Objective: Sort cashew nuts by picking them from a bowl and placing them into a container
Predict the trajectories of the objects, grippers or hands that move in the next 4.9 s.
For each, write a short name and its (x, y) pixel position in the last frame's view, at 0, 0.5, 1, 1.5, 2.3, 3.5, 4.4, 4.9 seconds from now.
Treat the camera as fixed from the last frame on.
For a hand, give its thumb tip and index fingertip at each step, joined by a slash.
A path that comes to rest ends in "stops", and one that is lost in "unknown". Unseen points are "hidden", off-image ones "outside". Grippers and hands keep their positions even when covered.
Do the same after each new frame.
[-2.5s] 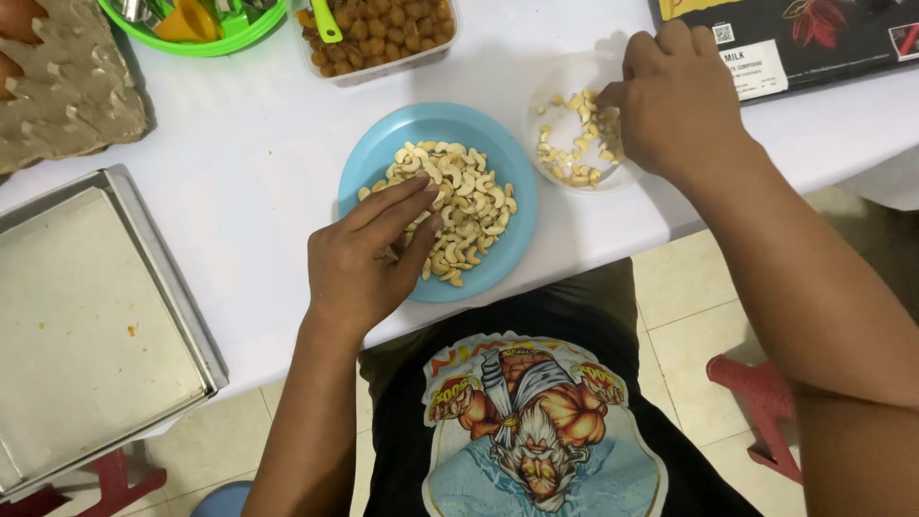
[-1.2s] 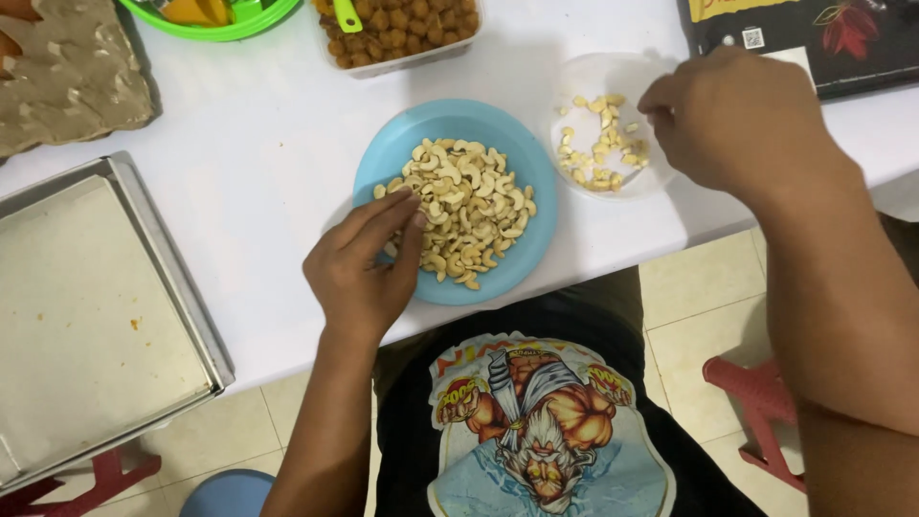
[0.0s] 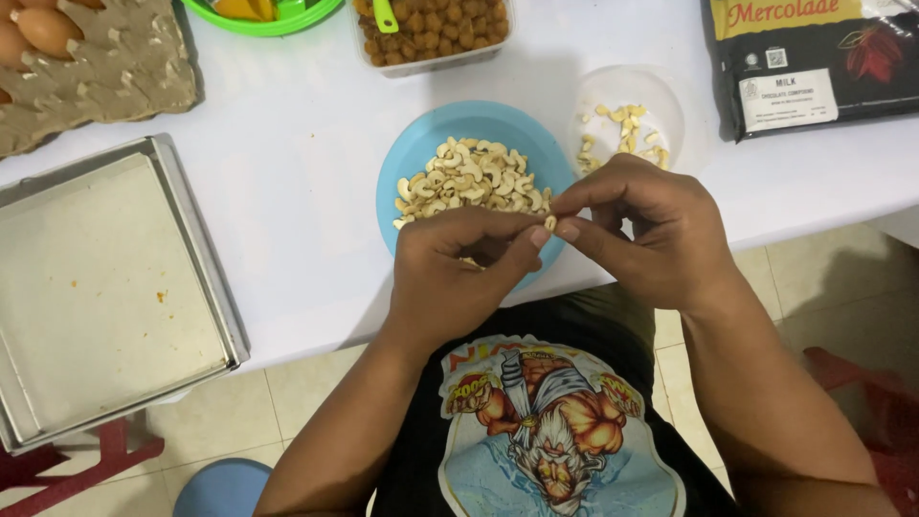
blue plate of cashews: (475, 198) (475, 198) (475, 198) (475, 198) (478, 206) (465, 231) stops
cashew nut: (550, 223) (532, 226) (518, 224) hidden hidden hidden hidden hidden
cashew nut: hidden hidden hidden hidden hidden hidden (536, 220) (516, 235)
left hand: (540, 235)/(543, 230) (529, 236)/(530, 226) (517, 235)/(516, 221) (482, 233)/(475, 219) (511, 251)/(496, 166) (482, 226)/(477, 189) (525, 229)/(526, 207) (513, 241)/(510, 228)
right hand: (559, 222)/(561, 207) (542, 226)/(542, 221) (528, 223)/(533, 215) (507, 222)/(508, 213) (644, 146)/(634, 126) (636, 152)/(630, 147) (550, 214)/(532, 201) (523, 235)/(522, 227)

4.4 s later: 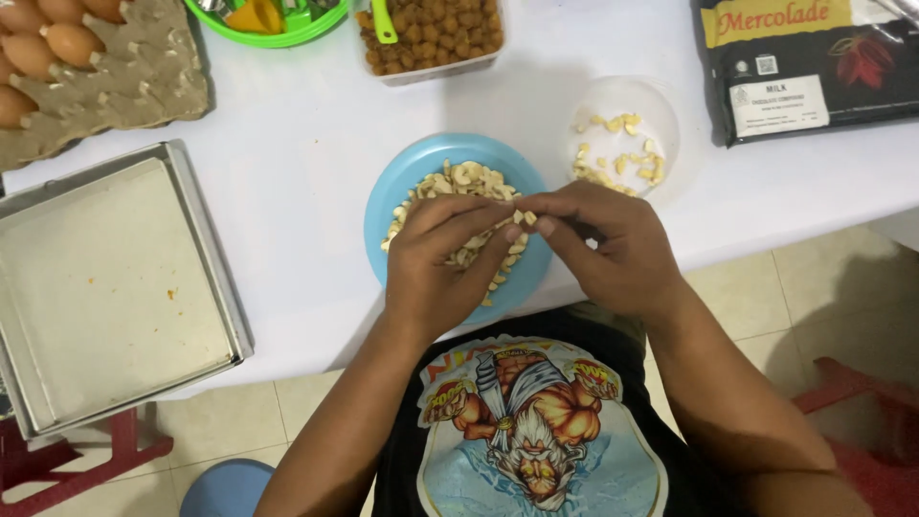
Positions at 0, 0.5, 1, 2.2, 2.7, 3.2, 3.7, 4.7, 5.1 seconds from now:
cashew nut: (526, 217) (506, 231) (517, 248) (511, 248) (498, 246) hidden hidden hidden hidden
left hand: (515, 226)/(515, 205) (502, 237)/(499, 225) (511, 256)/(507, 258) (507, 262)/(505, 260) (480, 261)/(478, 254) (443, 252)/(443, 254) (469, 240)/(465, 233) (491, 255)/(488, 244) (487, 250)/(490, 246)
right hand: (540, 212)/(522, 198) (513, 232)/(512, 224) (528, 246)/(515, 238) (518, 249)/(519, 251) (508, 246)/(506, 246) (580, 221)/(563, 227) (673, 146)/(668, 140) (630, 180)/(624, 172) (603, 205)/(614, 193)

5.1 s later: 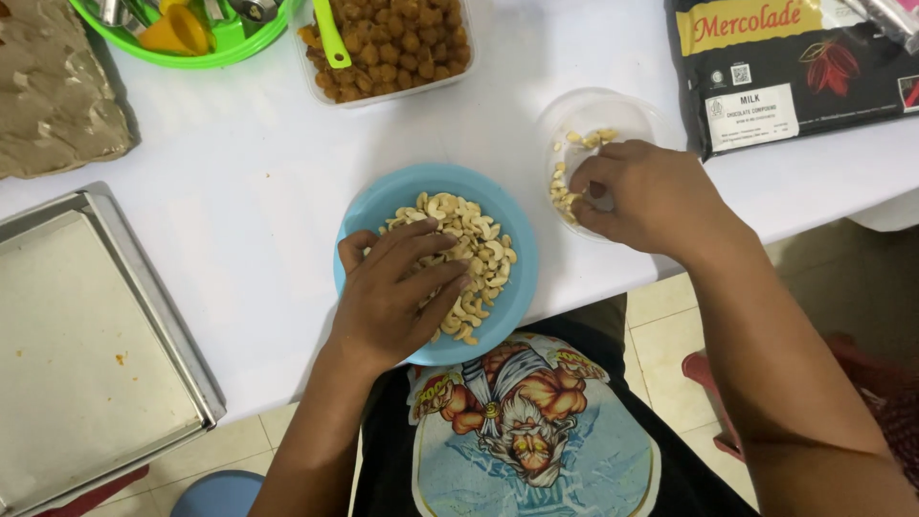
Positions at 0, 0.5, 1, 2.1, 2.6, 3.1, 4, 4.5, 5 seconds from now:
cashew nut: hidden hidden hidden (594, 189) (561, 222) (503, 254) (489, 272) stops
left hand: (462, 274)/(464, 270) (484, 280)/(489, 271) (455, 279)/(458, 267) (439, 272)/(447, 261) (510, 277)/(512, 260) (495, 272)/(492, 258) (482, 287)/(475, 288) (484, 280)/(477, 279) (482, 282)/(480, 267)
right hand: (577, 211)/(588, 196) (585, 203)/(591, 192) (588, 219)/(568, 217) (606, 197)/(601, 183) (573, 226)/(550, 194) (515, 258)/(516, 238) (503, 278)/(502, 268) (501, 270)/(499, 260) (504, 258)/(499, 258)

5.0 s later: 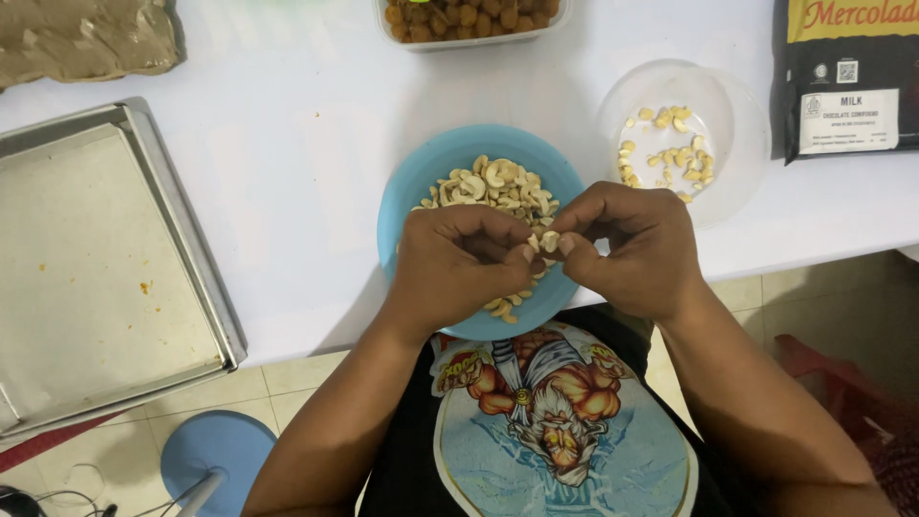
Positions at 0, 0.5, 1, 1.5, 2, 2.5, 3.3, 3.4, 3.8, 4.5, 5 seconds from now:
cashew nut: hidden hidden hidden hidden hidden hidden (557, 236) (556, 235) (555, 243) (554, 265) (557, 262)
left hand: (535, 256)/(534, 241) (420, 254)/(434, 252) (470, 240)/(462, 246) (469, 239)/(458, 219) (564, 230)/(568, 208) (500, 218)/(501, 206) (544, 246)/(552, 235) (545, 249)/(554, 236) (546, 251)/(547, 239) (548, 271)/(548, 265) (552, 272)/(549, 268)
right hand: (560, 235)/(555, 233) (566, 218)/(551, 202) (684, 137)/(669, 120) (635, 175)/(639, 163) (607, 209)/(607, 200) (558, 244)/(554, 238) (564, 236)/(553, 224) (568, 237)/(564, 226) (563, 238)/(559, 237) (564, 260)/(556, 265) (567, 258)/(560, 263)

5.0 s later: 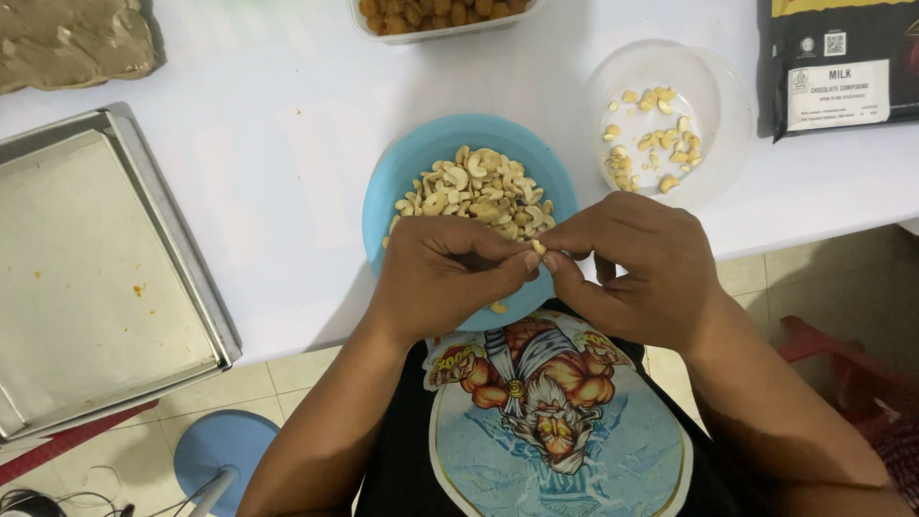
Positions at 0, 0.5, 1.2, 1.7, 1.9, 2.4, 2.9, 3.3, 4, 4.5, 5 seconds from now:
cashew nut: hidden hidden hidden hidden hidden hidden (600, 205) (558, 211) (539, 213) (523, 214) (523, 218)
left hand: (534, 257)/(532, 253) (540, 257)/(532, 250) (520, 249)/(517, 246) (458, 270)/(455, 277) (487, 260)/(453, 269) (641, 438)/(655, 417) (586, 232)/(580, 208) (556, 219)/(554, 216) (541, 226)/(533, 219) (517, 235)/(514, 229) (520, 234)/(513, 225)
right hand: (549, 242)/(541, 247) (548, 238)/(547, 246) (538, 247)/(541, 242) (587, 202)/(578, 194) (694, 163)/(688, 157) (674, 172)/(691, 181) (610, 229)/(634, 152) (583, 226)/(594, 152) (556, 219)/(553, 215) (525, 217)/(535, 219) (528, 216)/(530, 216)

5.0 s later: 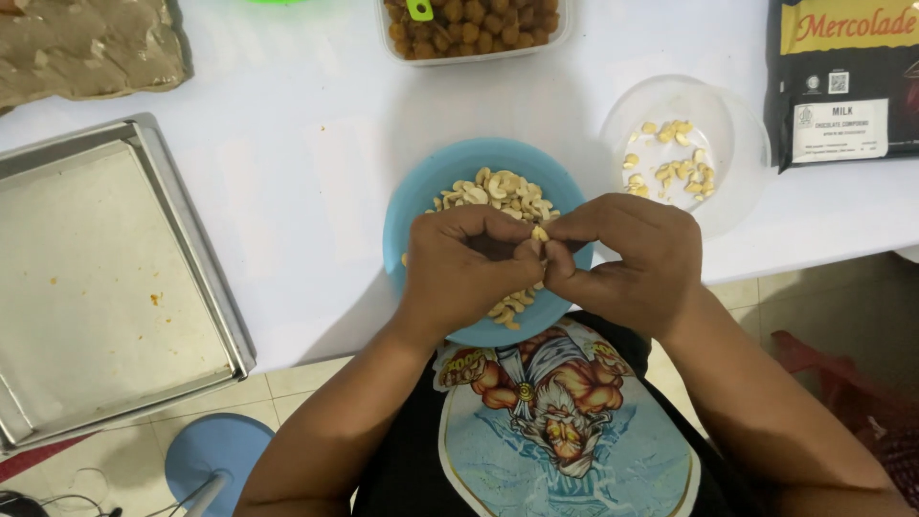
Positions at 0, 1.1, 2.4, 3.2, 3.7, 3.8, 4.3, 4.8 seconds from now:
cashew nut: hidden hidden (611, 208) (581, 201) (582, 210) (583, 213) stops
left hand: (536, 248)/(528, 239) (484, 268)/(480, 273) (602, 227)/(605, 208) (575, 222)/(584, 201) (565, 216)/(591, 198) (565, 218)/(593, 200) (568, 222)/(580, 210) (571, 230)/(582, 213)
right hand: (546, 233)/(549, 234) (627, 186)/(618, 172) (627, 222)/(608, 184) (589, 215)/(595, 197) (591, 227)/(606, 201) (593, 230)/(609, 203) (603, 219)/(603, 205) (601, 219)/(600, 204)

